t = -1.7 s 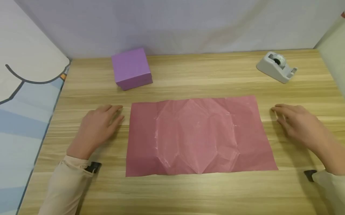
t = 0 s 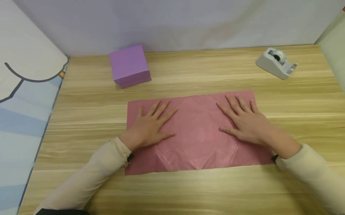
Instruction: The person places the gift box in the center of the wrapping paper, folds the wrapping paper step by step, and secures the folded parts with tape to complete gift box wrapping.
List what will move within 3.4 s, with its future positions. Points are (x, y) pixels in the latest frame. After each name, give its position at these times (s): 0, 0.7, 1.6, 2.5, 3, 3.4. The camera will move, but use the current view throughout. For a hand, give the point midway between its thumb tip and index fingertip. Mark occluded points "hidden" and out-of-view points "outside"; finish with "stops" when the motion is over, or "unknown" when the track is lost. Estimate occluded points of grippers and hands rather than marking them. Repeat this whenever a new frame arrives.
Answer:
pink wrapping paper: (195, 131) (193, 129) (191, 128) (189, 125) (190, 125) hidden
left hand: (174, 119) (182, 138) (162, 122) (147, 101) (139, 101) unknown
right hand: (214, 115) (199, 137) (221, 126) (227, 97) (233, 88) unknown

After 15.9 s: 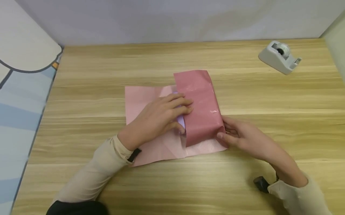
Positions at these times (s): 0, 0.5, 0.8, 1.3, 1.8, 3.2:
right hand: (210, 124) (222, 127) (225, 134) (228, 148) (201, 65) (190, 70)

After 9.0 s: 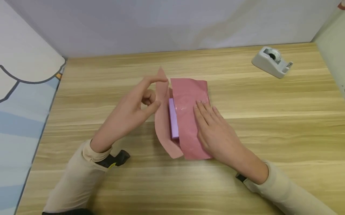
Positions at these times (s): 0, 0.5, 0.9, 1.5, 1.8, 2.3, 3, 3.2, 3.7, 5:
pink wrapping paper: (184, 118) (188, 117) (189, 117) (187, 118) (189, 118) (192, 119) (193, 122) (193, 123) (192, 124) (192, 127)
left hand: (163, 93) (192, 94) (193, 96) (179, 111) (186, 112) (191, 116) (190, 116) unknown
right hand: (193, 117) (193, 116) (190, 126) (189, 129) (190, 127) (206, 162) (189, 165) (187, 163) (177, 171) (200, 105)

